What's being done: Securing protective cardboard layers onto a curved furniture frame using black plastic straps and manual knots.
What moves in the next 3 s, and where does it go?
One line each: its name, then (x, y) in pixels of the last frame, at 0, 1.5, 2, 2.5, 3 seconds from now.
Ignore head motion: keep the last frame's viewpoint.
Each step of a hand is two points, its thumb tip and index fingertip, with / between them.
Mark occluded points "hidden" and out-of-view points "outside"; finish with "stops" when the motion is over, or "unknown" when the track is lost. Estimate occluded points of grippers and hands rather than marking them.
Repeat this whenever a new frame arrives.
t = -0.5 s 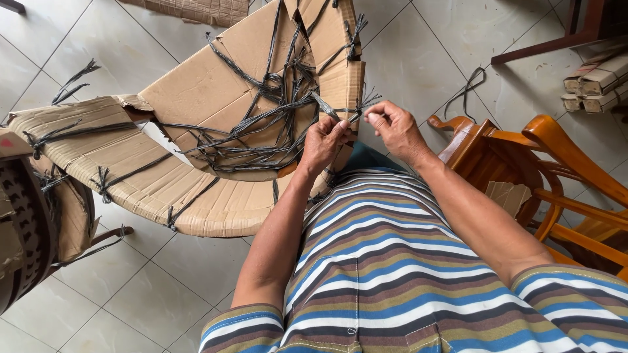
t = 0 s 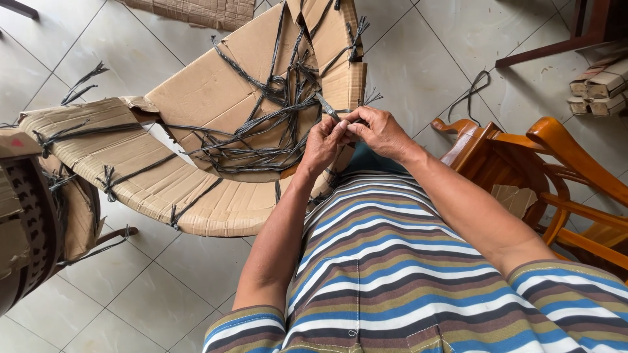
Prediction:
black plastic strap: (336, 116) (343, 111) (348, 123) stops
left hand: (346, 122)/(350, 128) (348, 131)/(335, 108) (346, 131)/(340, 110) (344, 133)/(343, 127) (345, 136)/(341, 136)

